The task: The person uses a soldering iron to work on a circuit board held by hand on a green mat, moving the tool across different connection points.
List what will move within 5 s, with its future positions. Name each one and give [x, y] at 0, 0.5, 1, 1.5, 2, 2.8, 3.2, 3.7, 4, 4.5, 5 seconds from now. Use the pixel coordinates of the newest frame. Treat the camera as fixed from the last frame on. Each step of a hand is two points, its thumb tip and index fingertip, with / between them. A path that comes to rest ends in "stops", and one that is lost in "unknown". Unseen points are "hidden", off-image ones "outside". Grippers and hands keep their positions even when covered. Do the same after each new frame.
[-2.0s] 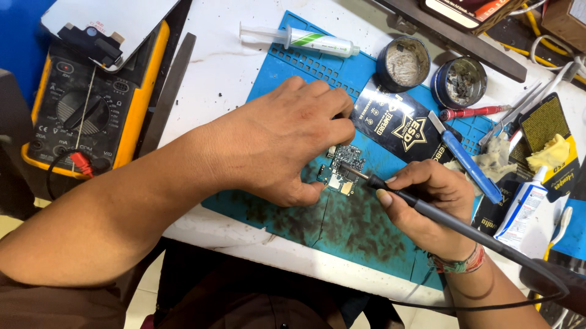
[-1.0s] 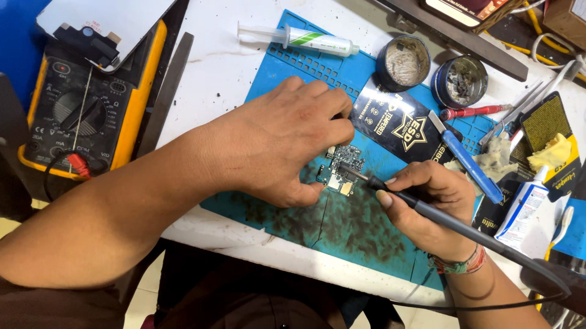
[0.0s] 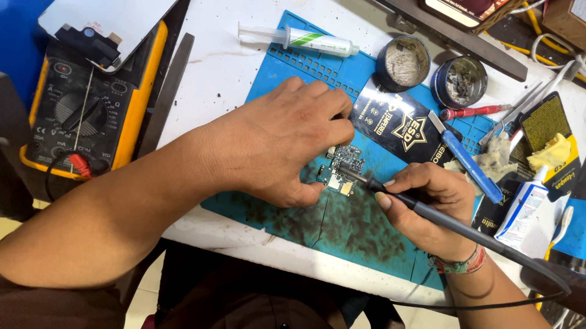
dark grey soldering iron: [430, 215] [429, 213] [428, 212] [376, 230] [349, 267] [392, 208] [438, 199] [441, 196] stops
small circuit board: [342, 168] [341, 168] [340, 169] [302, 207] [289, 260] [306, 183] [330, 149] [333, 144] stops
left hand: [316, 192]/[327, 142] [315, 191]/[328, 142] [313, 191]/[327, 146] [278, 225]/[291, 187] [267, 271]/[282, 242] [276, 202]/[302, 160] [291, 171]/[323, 119] [295, 168]/[327, 117] stops
right hand: [382, 198]/[393, 190] [383, 197]/[393, 189] [383, 197]/[391, 190] [338, 222]/[347, 222] [319, 267]/[327, 266] [356, 204]/[363, 202] [382, 177]/[391, 175] [383, 174]/[395, 169] stops

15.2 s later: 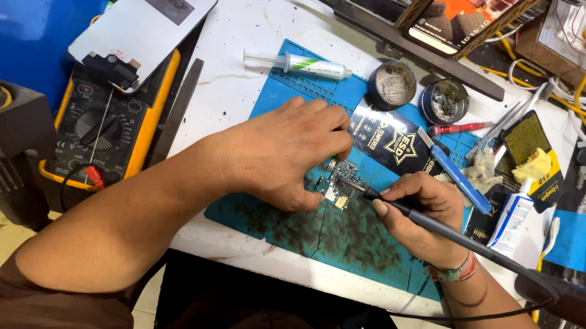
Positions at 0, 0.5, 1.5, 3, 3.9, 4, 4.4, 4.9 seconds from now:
dark grey soldering iron: [422, 220] [420, 222] [420, 224] [439, 229] [435, 223] [434, 222] [423, 223] [422, 222]
right hand: [380, 206]/[389, 199] [378, 208]/[388, 201] [378, 210]/[387, 204] [401, 214]/[408, 210] [393, 208]/[404, 205] [393, 209]/[403, 205] [382, 208]/[392, 203] [380, 209]/[389, 204]

